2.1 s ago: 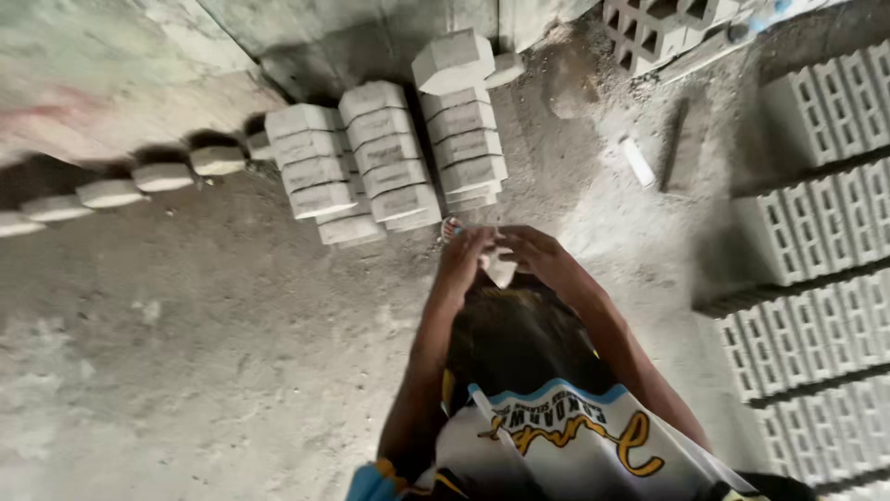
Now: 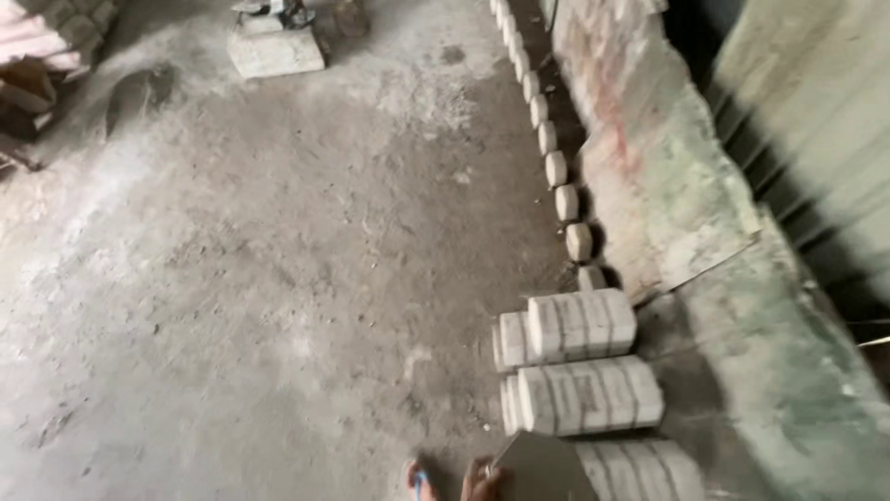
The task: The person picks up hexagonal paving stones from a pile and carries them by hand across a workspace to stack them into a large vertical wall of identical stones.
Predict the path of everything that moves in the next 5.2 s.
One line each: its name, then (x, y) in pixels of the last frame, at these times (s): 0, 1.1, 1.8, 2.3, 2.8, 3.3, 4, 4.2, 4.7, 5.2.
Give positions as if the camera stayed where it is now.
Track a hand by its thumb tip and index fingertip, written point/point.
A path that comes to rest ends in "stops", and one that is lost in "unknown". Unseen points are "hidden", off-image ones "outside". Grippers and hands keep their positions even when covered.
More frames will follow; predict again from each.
gray hexagonal paving stone: (540, 470) (239, 263) (164, 107) (118, 37) outside outside outside outside outside outside
left hand: (507, 462)/(499, 454) (234, 274)/(254, 291) (166, 140)/(179, 156) (119, 62)/(132, 78) (92, 7)/(104, 22) outside outside outside outside outside
right hand: (573, 476)/(548, 452) (285, 247)/(316, 263) (203, 112)/(233, 134) (162, 48)/(189, 71) outside/(150, 14) outside outside outside outside outside

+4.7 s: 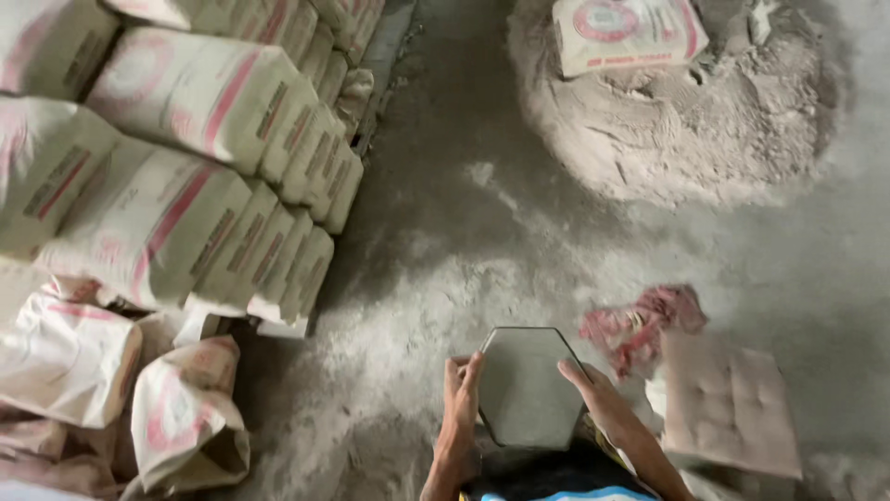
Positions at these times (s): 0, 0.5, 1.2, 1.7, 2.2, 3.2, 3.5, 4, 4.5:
gray hexagonal paving stone: (530, 387) (498, 135) outside outside outside outside outside outside outside
left hand: (476, 356)/(477, 368) (455, 114)/(457, 135) outside outside outside outside outside outside outside
right hand: (559, 364)/(558, 377) (519, 100)/(520, 121) outside outside outside outside outside outside outside

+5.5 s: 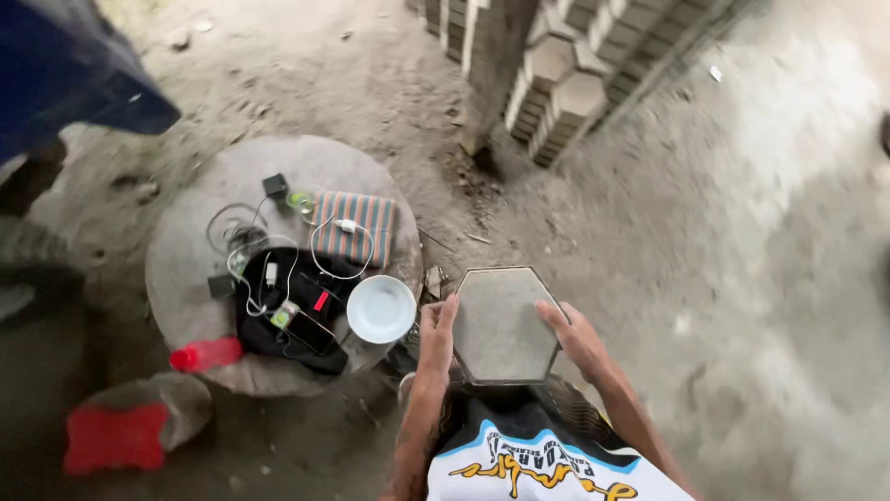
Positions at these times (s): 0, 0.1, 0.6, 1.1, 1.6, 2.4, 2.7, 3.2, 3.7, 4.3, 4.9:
gray hexagonal paving stone: (503, 324) (505, 292) (441, 147) outside outside outside outside outside outside outside outside
left hand: (450, 293)/(444, 304) (451, 278)/(448, 290) (389, 145)/(393, 163) outside outside outside outside outside outside outside outside
right hand: (542, 302)/(547, 311) (538, 271)/(544, 285) (460, 114)/(474, 133) outside outside outside outside outside outside outside outside

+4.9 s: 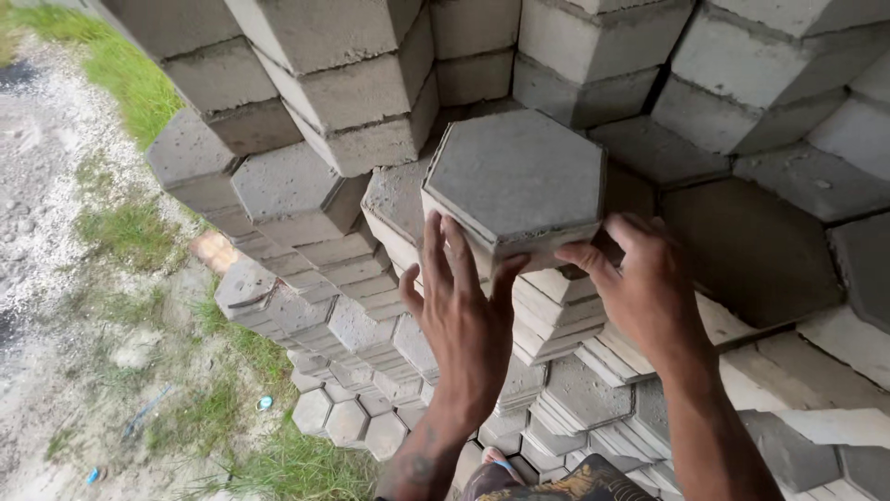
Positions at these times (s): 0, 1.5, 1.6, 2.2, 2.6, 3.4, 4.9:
gray hexagonal paving stone: (517, 184) (492, 122) (492, 122) (492, 122) hidden hidden hidden
left hand: (531, 258)/(450, 212) (500, 228)/(478, 204) (496, 268)/(486, 248) (607, 436)/(618, 432) (763, 470)/(768, 477) outside outside
right hand: (557, 249)/(607, 248) (552, 236)/(565, 180) (577, 269)/(582, 215) (673, 430)/(644, 411) outside/(782, 491) outside outside

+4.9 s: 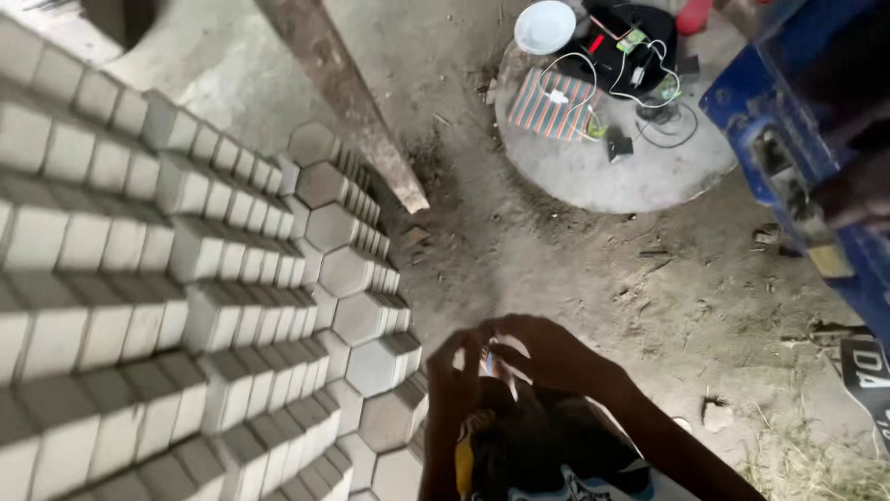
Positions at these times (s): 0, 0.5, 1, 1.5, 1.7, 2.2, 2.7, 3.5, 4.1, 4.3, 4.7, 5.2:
left hand: (485, 336)/(495, 330) (489, 73)/(503, 67) outside outside outside outside outside outside outside outside outside outside
right hand: (502, 341)/(490, 326) (529, 94)/(516, 100) outside outside outside outside outside outside outside outside outside outside

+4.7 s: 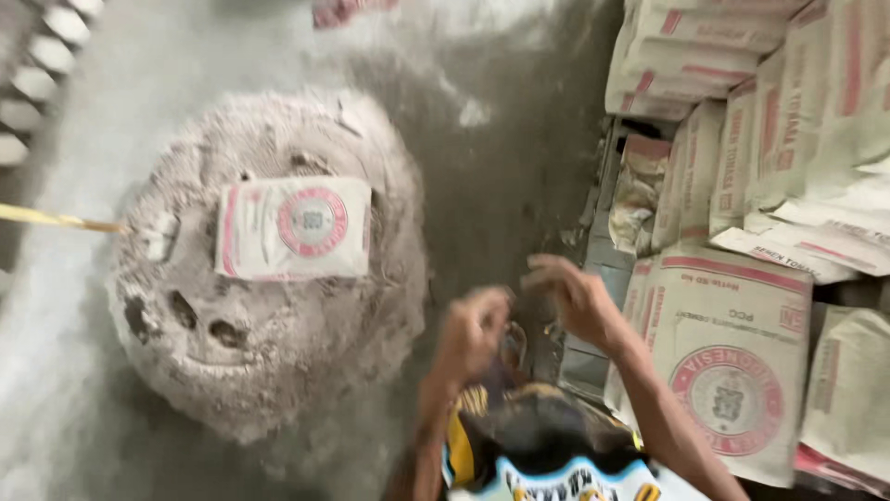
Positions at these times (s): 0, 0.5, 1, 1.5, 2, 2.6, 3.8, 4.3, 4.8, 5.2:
left hand: (500, 312)/(506, 308) (434, 84)/(445, 84) outside outside outside outside outside outside outside outside
right hand: (557, 290)/(534, 273) (458, 103)/(454, 103) outside outside outside outside outside outside outside outside

